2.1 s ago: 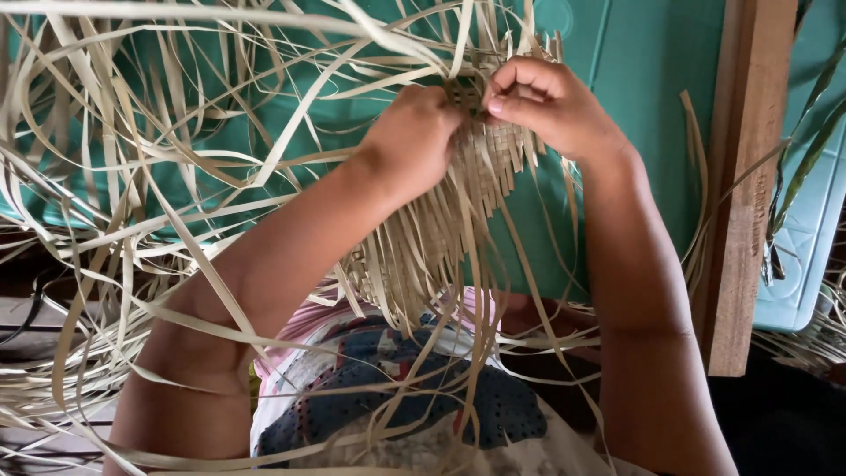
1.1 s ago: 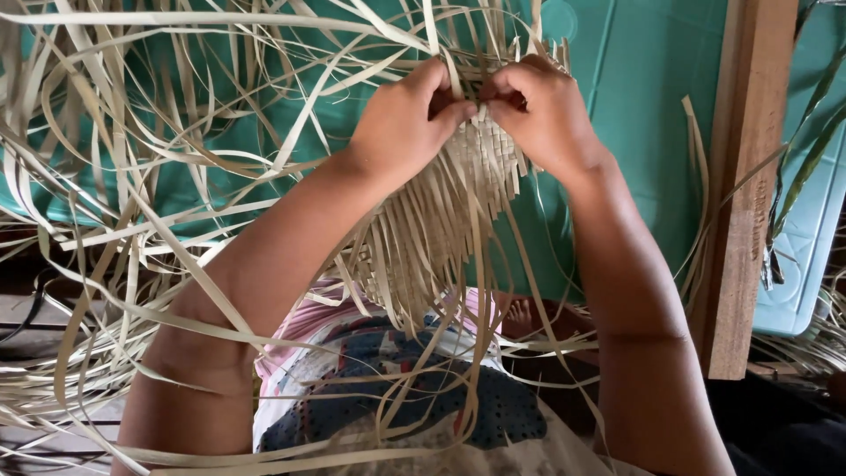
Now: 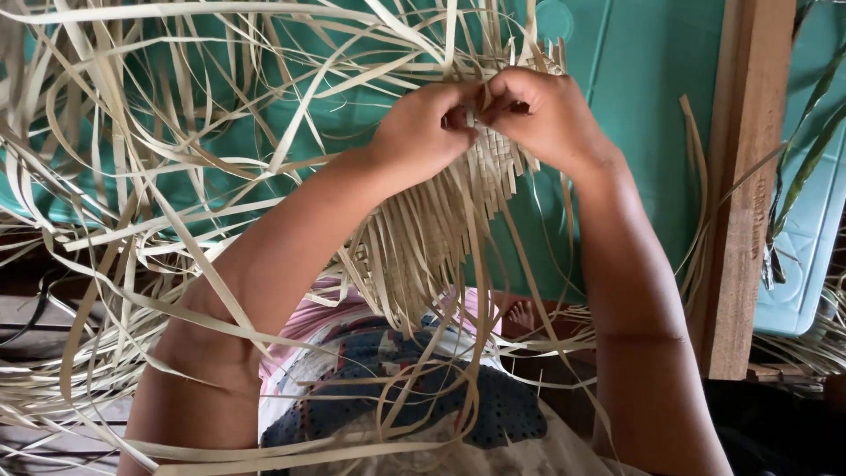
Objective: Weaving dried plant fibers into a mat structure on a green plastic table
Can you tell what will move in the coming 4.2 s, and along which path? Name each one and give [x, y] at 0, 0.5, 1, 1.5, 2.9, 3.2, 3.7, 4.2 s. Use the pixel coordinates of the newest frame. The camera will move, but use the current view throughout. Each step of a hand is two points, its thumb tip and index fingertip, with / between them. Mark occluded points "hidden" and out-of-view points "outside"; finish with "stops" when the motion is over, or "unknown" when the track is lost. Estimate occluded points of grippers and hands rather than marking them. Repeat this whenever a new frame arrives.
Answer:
partly woven palm-fiber mat: [447, 192] [448, 199] [440, 194] [456, 199] [458, 176] [449, 192] [445, 191] [438, 201]
left hand: [472, 135]/[486, 111] [510, 114]/[529, 46] [405, 141]/[390, 184] [448, 195]/[435, 211] [441, 136]/[442, 127] [445, 123]/[435, 118] [434, 126]/[432, 126] [476, 118]/[462, 116]
right hand: [494, 117]/[484, 112] [488, 113]/[490, 126] [479, 118]/[465, 111] [461, 122]/[445, 119] [385, 304]/[331, 289] [487, 138]/[486, 128] [496, 116]/[486, 108] [497, 123]/[491, 111]

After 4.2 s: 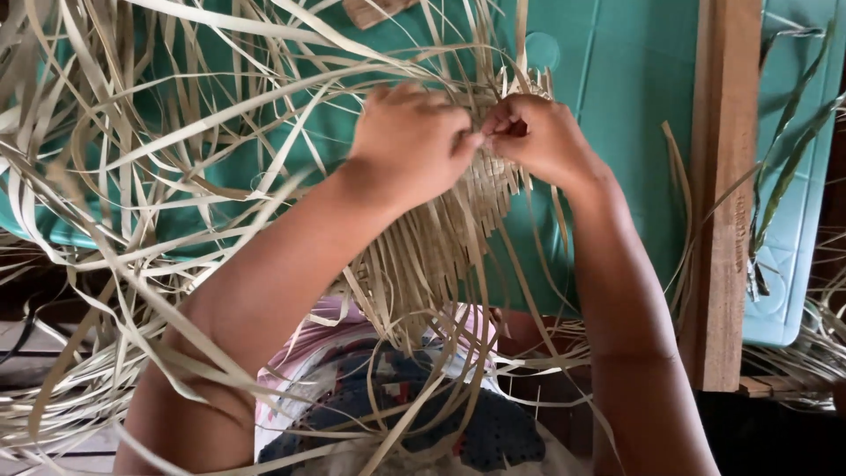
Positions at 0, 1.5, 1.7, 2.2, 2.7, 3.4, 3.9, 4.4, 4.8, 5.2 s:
partly woven palm-fiber mat: [436, 218] [445, 219] [440, 210] [442, 209] [438, 209] [436, 208] [436, 214] [436, 217] [439, 207] [447, 196]
left hand: [472, 139]/[459, 137] [441, 160]/[421, 168] [396, 159]/[358, 169] [446, 143]/[416, 135] [431, 141]/[417, 151] [422, 139]/[424, 142] [429, 142]/[420, 152] [415, 152]/[420, 157] [432, 137]/[423, 154] [422, 145]/[421, 146]
right hand: [491, 143]/[485, 132] [495, 143]/[489, 136] [489, 141]/[488, 135] [479, 141]/[489, 137] [478, 140]/[489, 136] [442, 127]/[440, 129] [450, 145]/[454, 147] [444, 170]/[438, 166] [447, 194]/[451, 199] [466, 419]/[460, 413]

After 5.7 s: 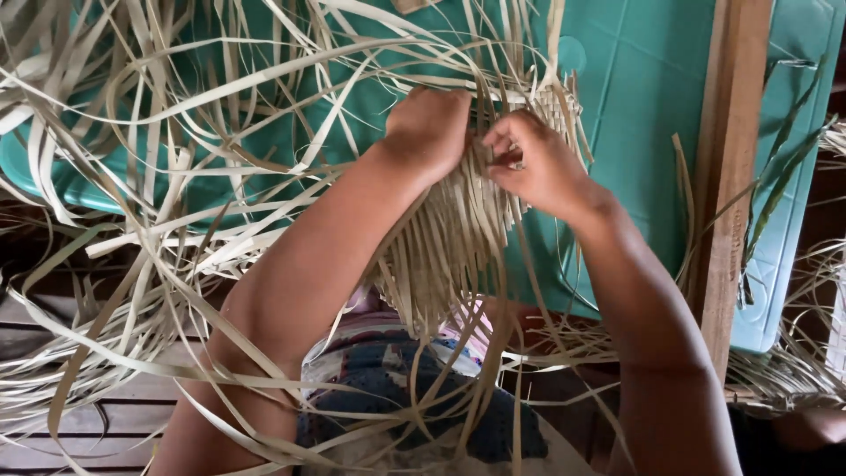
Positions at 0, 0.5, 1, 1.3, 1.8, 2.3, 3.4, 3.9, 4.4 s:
left hand: [438, 124]/[451, 134] [453, 125]/[461, 137] [453, 134]/[459, 138] [455, 136]/[457, 148] [463, 127]/[467, 139] [460, 128]/[465, 129] [481, 134]/[469, 128] [485, 130]/[470, 118] [490, 142]/[468, 119]
right hand: [491, 173]/[493, 144] [491, 134]/[494, 129] [493, 129]/[484, 120] [511, 89]/[506, 88] [498, 119]/[507, 124] [505, 182]/[490, 173] [522, 173]/[510, 143] [503, 120]/[494, 118] [515, 87]/[505, 86]

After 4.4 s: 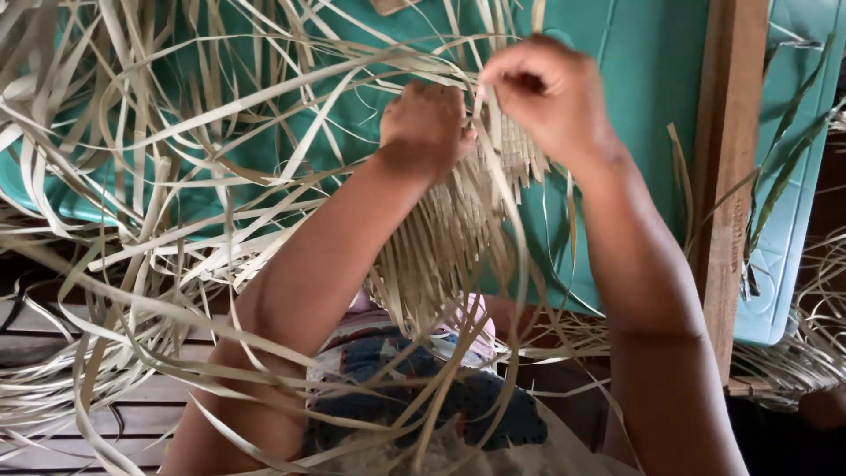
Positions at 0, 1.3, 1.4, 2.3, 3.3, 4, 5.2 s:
left hand: [474, 139]/[452, 117] [466, 122]/[452, 122] [464, 125]/[451, 121] [473, 124]/[473, 105] [482, 118]/[464, 105] [459, 127]/[454, 113] [483, 141]/[459, 87]
right hand: [492, 83]/[480, 83] [492, 157]/[488, 147] [493, 159]/[488, 150] [501, 151]/[511, 149] [503, 111]/[498, 110] [505, 130]/[500, 134] [464, 66]/[461, 74]

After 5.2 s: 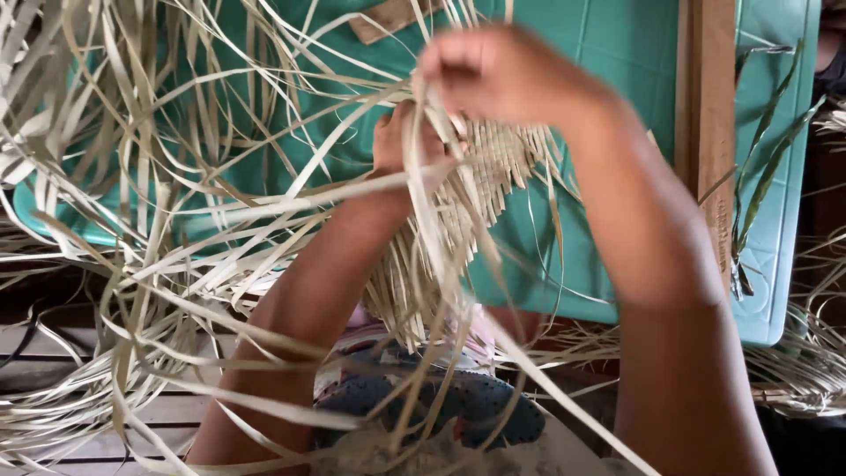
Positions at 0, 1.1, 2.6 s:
partly woven palm-fiber mat: [452, 205] [453, 196] [463, 186]
left hand: [467, 153]/[442, 104] [457, 147]/[459, 139] [480, 109]/[458, 123]
right hand: [436, 84]/[433, 92] [535, 200]/[537, 149] [511, 273]/[513, 276]

